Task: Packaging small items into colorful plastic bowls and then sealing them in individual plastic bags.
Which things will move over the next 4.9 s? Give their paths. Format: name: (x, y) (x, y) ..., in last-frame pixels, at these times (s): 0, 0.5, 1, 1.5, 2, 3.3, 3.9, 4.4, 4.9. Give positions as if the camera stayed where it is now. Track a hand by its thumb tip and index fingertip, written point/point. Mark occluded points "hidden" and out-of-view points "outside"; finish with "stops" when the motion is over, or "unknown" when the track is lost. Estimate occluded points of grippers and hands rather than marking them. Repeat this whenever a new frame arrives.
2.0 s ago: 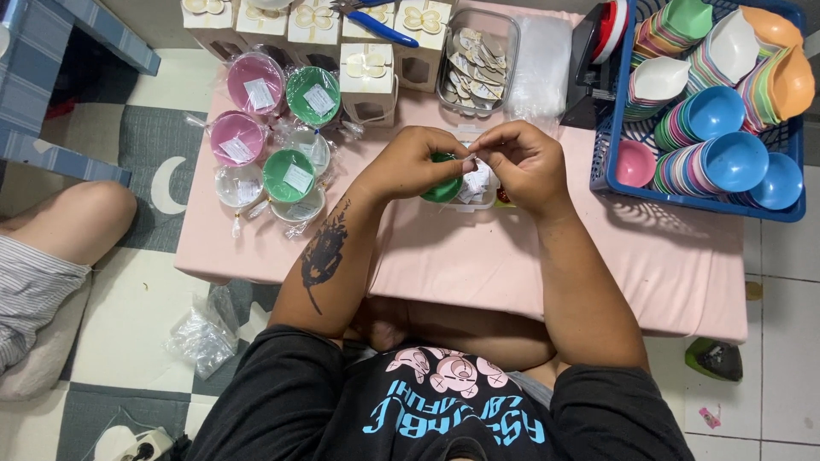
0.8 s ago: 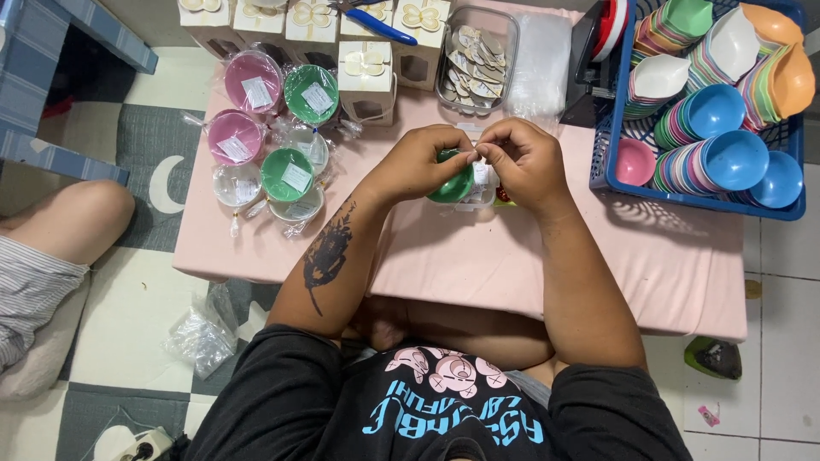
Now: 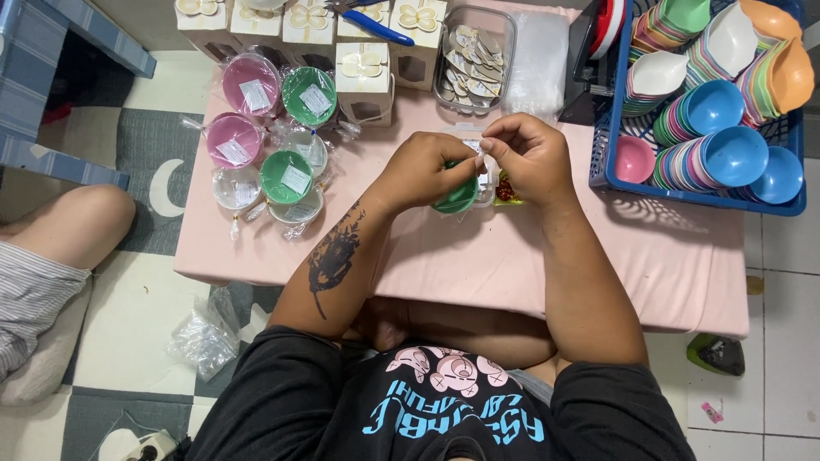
green bowl in clear plastic bag: (454, 186) (456, 184) (460, 178) (451, 163) (454, 165) (452, 172) (455, 172) stops
left hand: (474, 164)/(482, 169) (477, 162)/(482, 171) (481, 155)/(487, 162) (467, 135)/(472, 141) (468, 140)/(472, 146) (473, 139)/(484, 149) (472, 140)/(483, 143) (471, 146)/(481, 149) (472, 152)/(483, 157)
right hand: (483, 139)/(487, 132) (478, 160)/(483, 116) (499, 129)/(495, 133) (524, 178)/(521, 175) (514, 181)/(516, 182) (496, 138)/(492, 140) (488, 138)/(491, 137) (502, 130)/(497, 129) (515, 126)/(497, 136)

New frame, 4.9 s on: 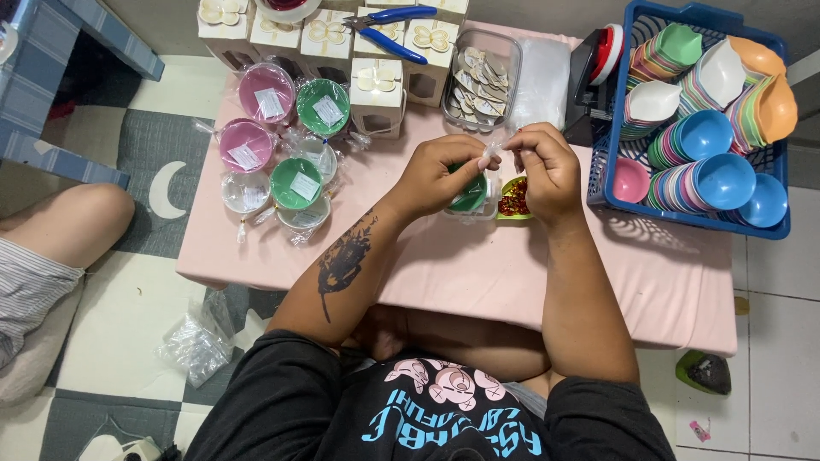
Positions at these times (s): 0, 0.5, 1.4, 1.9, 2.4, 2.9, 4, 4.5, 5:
green bowl in clear plastic bag: (465, 187) (471, 190) (474, 189) (473, 189) (473, 188) (463, 177) (461, 176) (465, 174) (472, 171)
left hand: (484, 162)/(493, 168) (486, 175)/(495, 170) (488, 170)/(484, 170) (492, 174)/(496, 173) (494, 174)/(497, 171) (482, 154)/(488, 151) (475, 163)/(482, 163) (479, 163)/(488, 154) (485, 157)/(485, 153)
right hand: (524, 139)/(507, 148) (493, 158)/(497, 163) (505, 144)/(507, 161) (504, 147)/(508, 160) (504, 146)/(507, 157) (511, 150)/(532, 131) (487, 165)/(491, 136) (492, 156)/(494, 150) (496, 149)/(497, 145)

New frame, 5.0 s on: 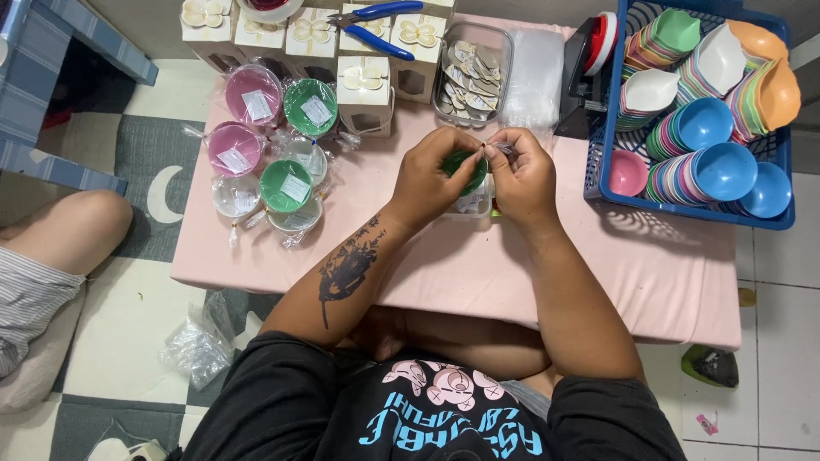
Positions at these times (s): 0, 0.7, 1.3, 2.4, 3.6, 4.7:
green bowl in clear plastic bag: (464, 169) (472, 164) (469, 169) (465, 176) (455, 186) (449, 173)
left hand: (476, 155)/(476, 151) (491, 148)/(496, 145) (480, 148)/(487, 142) (484, 157)/(486, 146) (480, 151)/(477, 151) (467, 136)/(466, 134)

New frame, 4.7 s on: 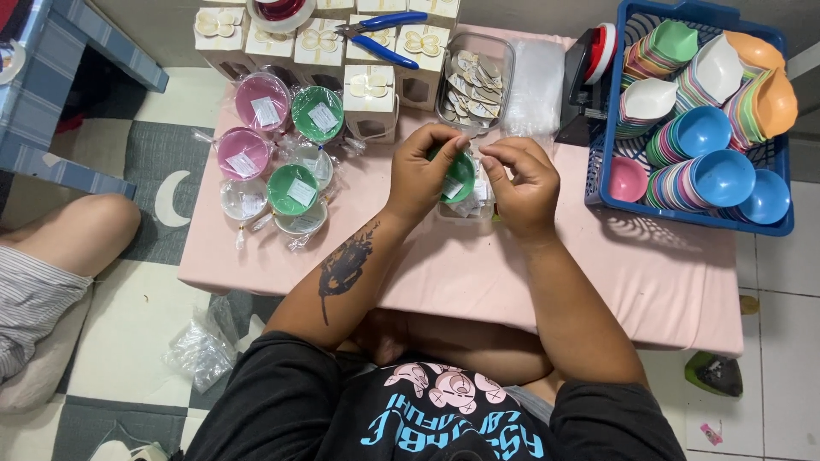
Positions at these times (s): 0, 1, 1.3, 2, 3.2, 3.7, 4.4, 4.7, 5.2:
left hand: (468, 140)/(466, 138) (479, 160)/(475, 155) stops
right hand: (484, 153)/(484, 148) (476, 165)/(480, 158) (476, 168)/(483, 161) (488, 157)/(493, 154) (489, 155)/(495, 159) (482, 165)/(495, 145) (492, 155)/(502, 143) (492, 154)/(503, 144) (489, 153)/(500, 149)

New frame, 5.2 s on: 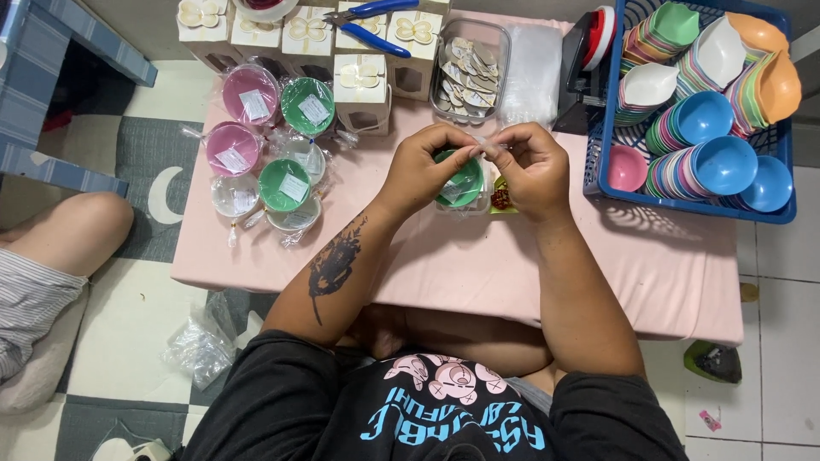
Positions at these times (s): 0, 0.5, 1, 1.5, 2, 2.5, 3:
green bowl in clear plastic bag: (457, 179) (455, 181) (457, 183) (464, 177) (477, 106) (388, 156) (242, 125)
left hand: (475, 154)/(475, 147) (475, 160)/(477, 152) (477, 165)/(476, 158) (473, 171)/(473, 143) (471, 142)/(466, 116) (376, 165)/(381, 144) (222, 132)/(214, 114)
right hand: (487, 146)/(498, 142) (488, 150)/(499, 146) (489, 150)/(496, 146) (489, 146)/(493, 145) (505, 129)/(515, 137) (482, 149)/(480, 139) (479, 148)/(483, 140)

